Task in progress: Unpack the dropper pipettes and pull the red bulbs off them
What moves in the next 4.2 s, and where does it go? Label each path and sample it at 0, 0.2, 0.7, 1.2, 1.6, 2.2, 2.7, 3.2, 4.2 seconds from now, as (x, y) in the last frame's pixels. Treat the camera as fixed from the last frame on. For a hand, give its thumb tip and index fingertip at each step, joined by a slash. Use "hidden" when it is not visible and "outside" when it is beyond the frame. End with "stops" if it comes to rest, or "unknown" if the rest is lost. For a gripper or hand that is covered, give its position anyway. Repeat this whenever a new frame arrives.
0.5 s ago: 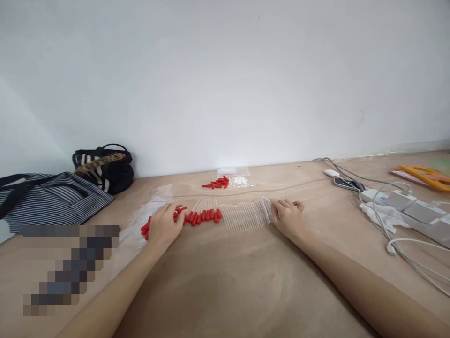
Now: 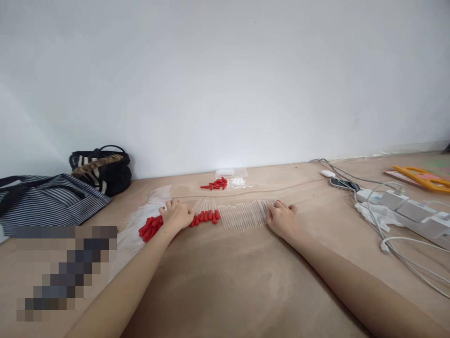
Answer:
red rubber bulb: hidden hidden hidden (229, 249) (198, 218) hidden hidden hidden hidden
clear pipette tube: hidden hidden (236, 245) (238, 248) (261, 214) (273, 210) hidden hidden hidden
clear pipette tube: hidden hidden hidden hidden hidden hidden (198, 203) (235, 241) (244, 240)
left hand: (195, 210)/(190, 215) (193, 208)/(188, 214) (229, 247)/(226, 251) (229, 245)/(222, 252) (198, 222)/(202, 221) (195, 209)/(191, 214) (200, 206)/(199, 209) (227, 246)/(226, 245) (218, 246)/(219, 255)
right hand: (272, 211)/(270, 214) (269, 210)/(270, 214) (238, 252)/(234, 239) (245, 246)/(245, 248) (264, 219)/(256, 214) (275, 208)/(272, 210) (272, 211)/(270, 213) (241, 246)/(237, 234) (250, 240)/(246, 242)

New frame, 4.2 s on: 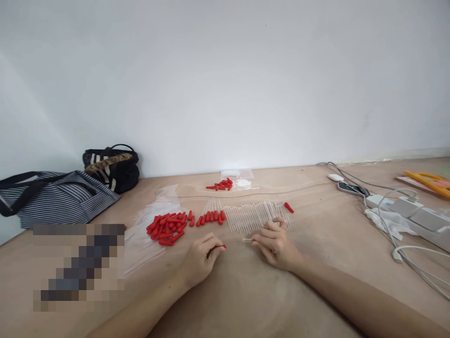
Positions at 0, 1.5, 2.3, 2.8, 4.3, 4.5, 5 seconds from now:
dropper pipette with red bulb: (288, 207) (288, 207) (288, 207) (288, 207) hidden (309, 204) (291, 204)
red rubber bulb: hidden (202, 216) (236, 249) (204, 233) hidden hidden hidden
clear pipette tube: hidden (211, 198) (243, 249) (259, 219) hidden hidden hidden
left hand: (224, 246)/(224, 255) (201, 219)/(199, 220) (234, 247)/(233, 257) (203, 235)/(206, 236) (204, 214)/(200, 218) (202, 216)/(199, 219) (197, 212)/(195, 215)
right hand: (255, 241)/(251, 243) (273, 209)/(272, 207) (244, 247)/(245, 249) (268, 224)/(259, 220) (294, 203)/(293, 199) (307, 208)/(308, 202) (292, 205)/(287, 202)

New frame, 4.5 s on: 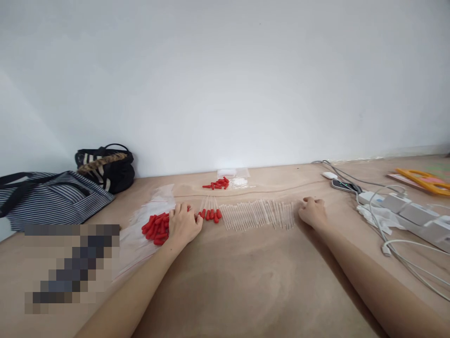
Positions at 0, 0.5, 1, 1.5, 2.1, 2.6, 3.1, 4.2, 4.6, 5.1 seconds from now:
dropper pipette with red bulb: (304, 202) (286, 203) (289, 204) stops
red rubber bulb: hidden (195, 209) (219, 243) (224, 245) (230, 248) (216, 242) (174, 218) hidden hidden hidden
clear pipette tube: hidden (200, 195) (228, 228) (240, 234) (237, 247) (244, 238) (270, 209) hidden hidden hidden
red rubber bulb: hidden (202, 215) (202, 215) (202, 215) (202, 215) (202, 215) (202, 215) (221, 237) (229, 246) (214, 243)
clear pipette tube: hidden hidden (205, 203) (205, 203) (205, 203) (205, 203) (205, 203) (234, 231) (237, 245) (249, 235)
left hand: (198, 215)/(195, 218) (193, 212)/(191, 215) (212, 244)/(213, 250) (217, 245)/(219, 249) (227, 247)/(225, 255) (217, 242)/(218, 250) (182, 217)/(181, 213) (218, 235)/(217, 237) (229, 247)/(228, 250) (218, 243)/(216, 253)
right hand: (302, 206)/(303, 200) (287, 203)/(283, 201) (291, 202)/(286, 201) (256, 228)/(251, 218) (242, 244)/(241, 247) (252, 239)/(246, 239) (273, 209)/(267, 206) (244, 237)/(241, 223) (241, 243)/(239, 242) (253, 235)/(250, 237)

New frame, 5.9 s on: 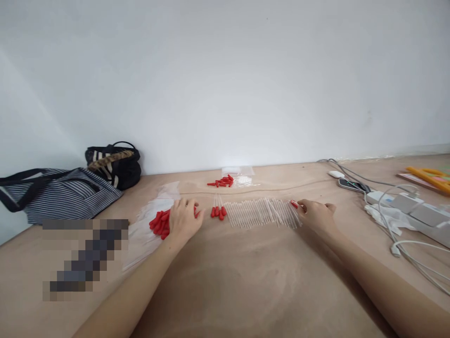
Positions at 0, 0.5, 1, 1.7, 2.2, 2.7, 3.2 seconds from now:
red rubber bulb: (214, 213) (214, 210) (212, 210) (234, 241) (236, 245) (223, 242) (169, 221)
clear pipette tube: (214, 201) (214, 200) (214, 200) (244, 241) (244, 245) (260, 232) (301, 207)
left hand: (203, 210)/(198, 209) (215, 209)/(210, 215) (208, 210)/(206, 215) (232, 244)/(234, 244) (232, 244)/(230, 256) (222, 240)/(223, 249) (176, 220)/(173, 218)
right hand: (299, 207)/(297, 210) (294, 205)/(293, 209) (293, 202)/(290, 204) (246, 241)/(243, 239) (247, 244)/(246, 246) (264, 233)/(258, 233) (298, 204)/(293, 203)

